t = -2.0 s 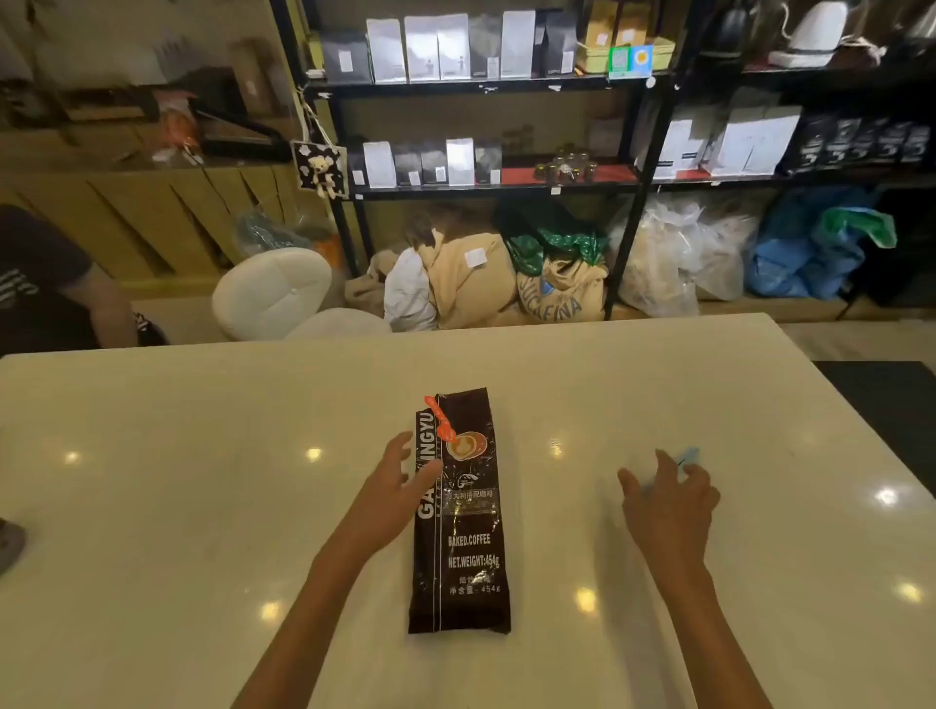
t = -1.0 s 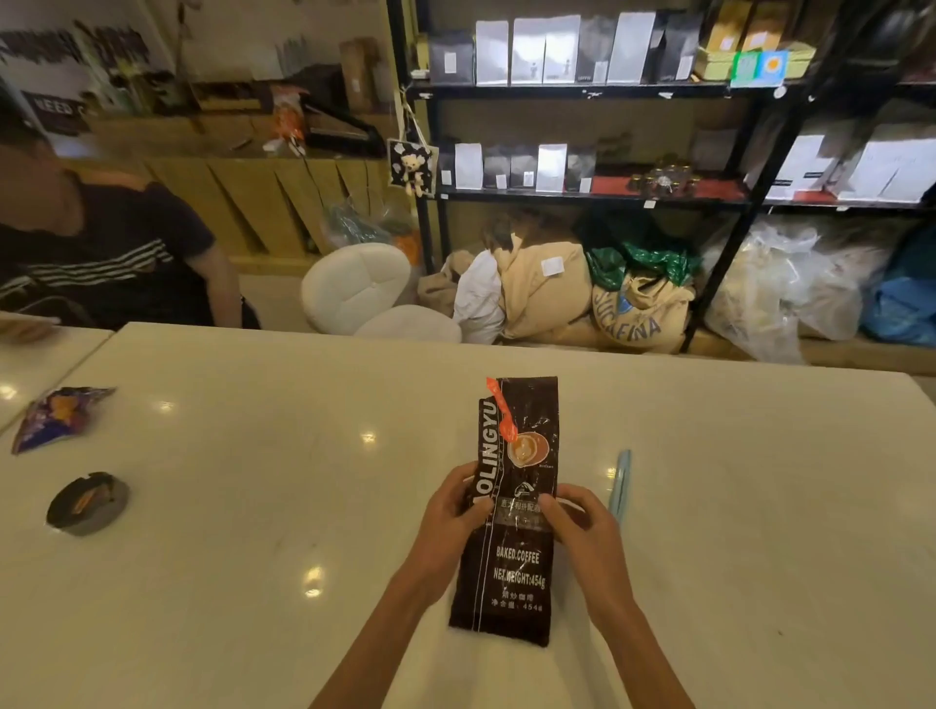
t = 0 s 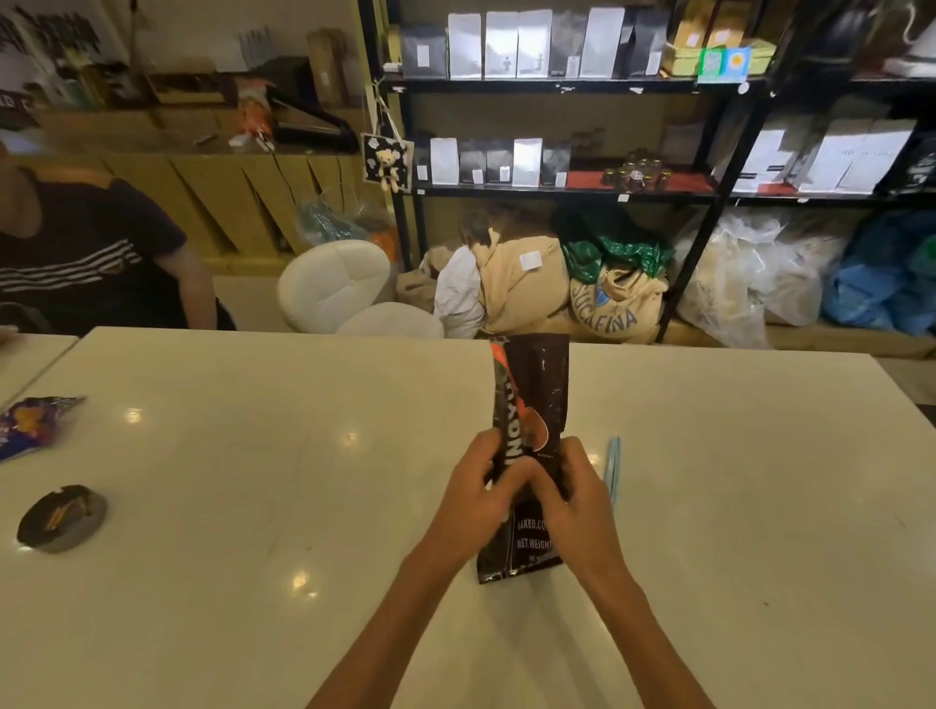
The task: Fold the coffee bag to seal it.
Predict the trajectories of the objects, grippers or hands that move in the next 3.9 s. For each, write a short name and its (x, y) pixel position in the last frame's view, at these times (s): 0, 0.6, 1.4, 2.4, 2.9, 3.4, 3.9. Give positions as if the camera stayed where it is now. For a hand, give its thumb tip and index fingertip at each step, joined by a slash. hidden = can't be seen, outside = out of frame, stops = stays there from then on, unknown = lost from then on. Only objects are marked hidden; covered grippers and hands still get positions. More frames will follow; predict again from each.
dark brown coffee bag: (526, 458) (552, 461) (526, 450) (521, 509) (518, 490) (520, 500) (517, 528)
left hand: (522, 455)/(523, 439) (537, 452)/(539, 431) (477, 421)/(485, 380) (492, 440)/(503, 441) (464, 416)/(486, 433) (467, 414)/(483, 458) (481, 459)/(490, 454)
right hand: (534, 455)/(538, 453) (579, 442)/(568, 447) (555, 440)/(565, 437) (509, 444)/(535, 418) (536, 444)/(531, 445) (563, 444)/(530, 478) (642, 530)/(601, 492)

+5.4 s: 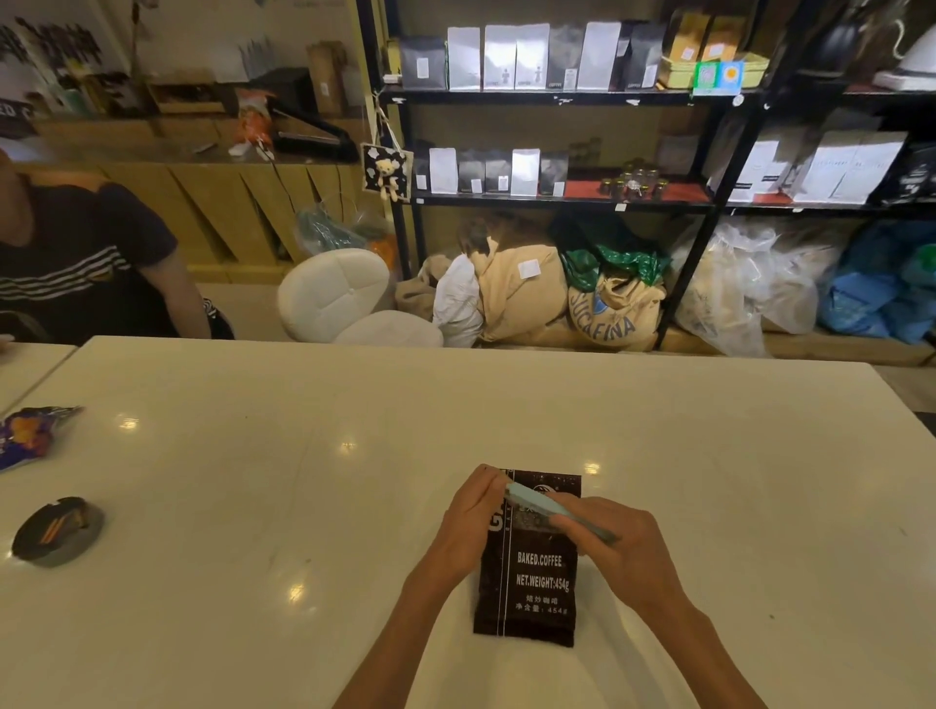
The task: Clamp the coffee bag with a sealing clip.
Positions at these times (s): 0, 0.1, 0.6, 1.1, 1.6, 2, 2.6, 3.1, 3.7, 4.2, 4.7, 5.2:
dark brown coffee bag: (531, 557) (529, 555) (524, 546) (527, 552) (527, 553) (522, 547) (516, 537) (512, 537) (513, 536) (512, 496) (527, 462) (580, 511)
light blue sealing clip: (559, 512) (560, 513) (631, 469) (549, 491) (529, 487) (519, 480) (507, 470) (503, 472) (504, 472) (496, 434) (517, 394) (568, 434)
left hand: (503, 478)/(516, 499) (501, 479)/(516, 498) (513, 514)/(477, 442) (515, 506)/(477, 483) (514, 505)/(470, 465) (508, 498)/(464, 456) (479, 467)/(481, 461) (477, 468)/(476, 460) (475, 470)/(473, 463) (487, 456)/(484, 453) (483, 415)/(498, 421) (550, 500)/(553, 490)
right hand: (559, 518)/(550, 488) (561, 524)/(546, 496) (677, 493)/(671, 488) (578, 492)/(584, 485) (561, 489)/(575, 472) (546, 479)/(565, 453) (537, 465)/(551, 451) (517, 468)/(525, 470) (517, 468)/(526, 470) (541, 451)/(534, 445) (592, 440)/(561, 459) (585, 436)/(607, 405)

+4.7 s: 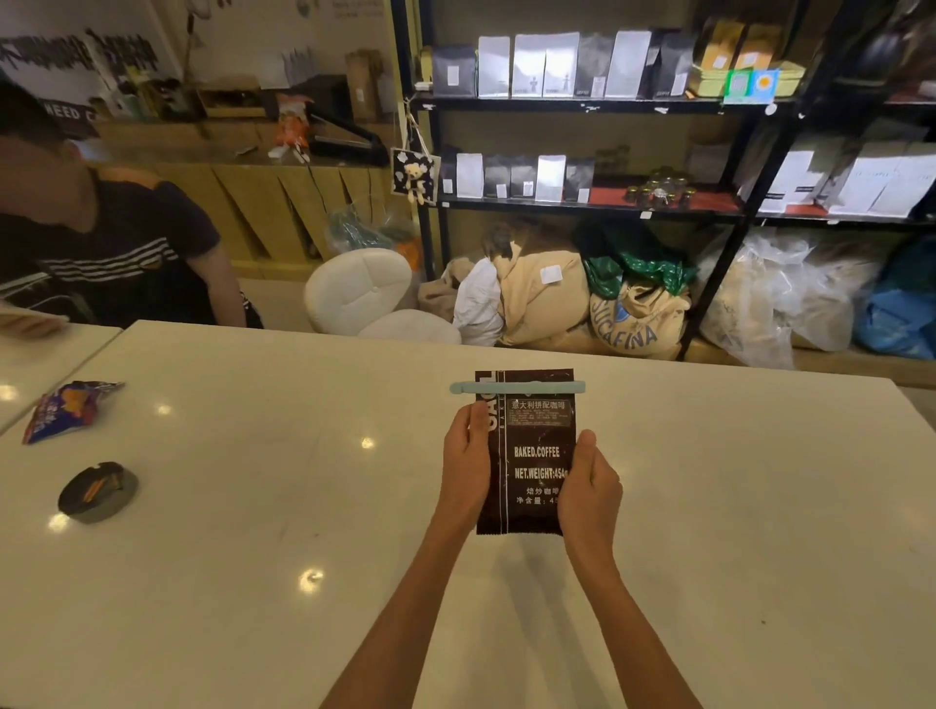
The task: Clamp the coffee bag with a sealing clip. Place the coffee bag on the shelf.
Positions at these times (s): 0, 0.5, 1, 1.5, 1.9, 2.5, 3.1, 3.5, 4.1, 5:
dark brown coffee bag: (524, 452) (568, 499) (677, 537) outside outside outside outside outside (813, 179) (638, 144)
light blue sealing clip: (518, 387) (559, 424) (679, 454) outside outside outside outside outside (793, 155) (638, 130)
left hand: (483, 405)/(499, 412) (541, 487)/(545, 478) (635, 507)/(651, 512) outside outside outside outside outside (825, 188)/(802, 178) (632, 148)/(623, 139)
right hand: (588, 435)/(557, 452) (576, 427)/(603, 401) (788, 483)/(722, 468) outside outside outside outside outside (828, 187)/(823, 179) (643, 151)/(644, 143)

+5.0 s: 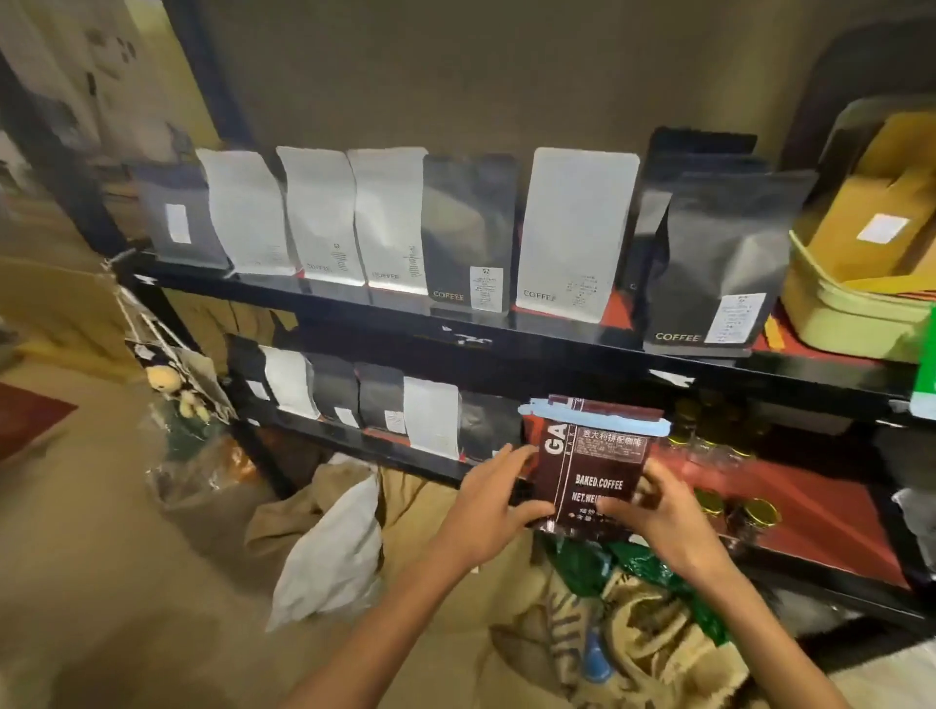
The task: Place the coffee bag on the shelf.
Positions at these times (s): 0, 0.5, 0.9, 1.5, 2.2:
dark brown coffee bag: (588, 471) (564, 443) (570, 455) (565, 452) (532, 445)
light blue sealing clip: (595, 418) (572, 414) (578, 428) (575, 421) (549, 424)
left hand: (556, 503)/(541, 451) (505, 414)/(514, 392) (493, 410)/(499, 409) (498, 407)/(503, 405) (500, 406)/(504, 405)
right hand: (597, 509)/(606, 468) (566, 462)/(578, 438) (567, 474)/(576, 451) (559, 470)/(572, 445) (516, 433)/(535, 396)

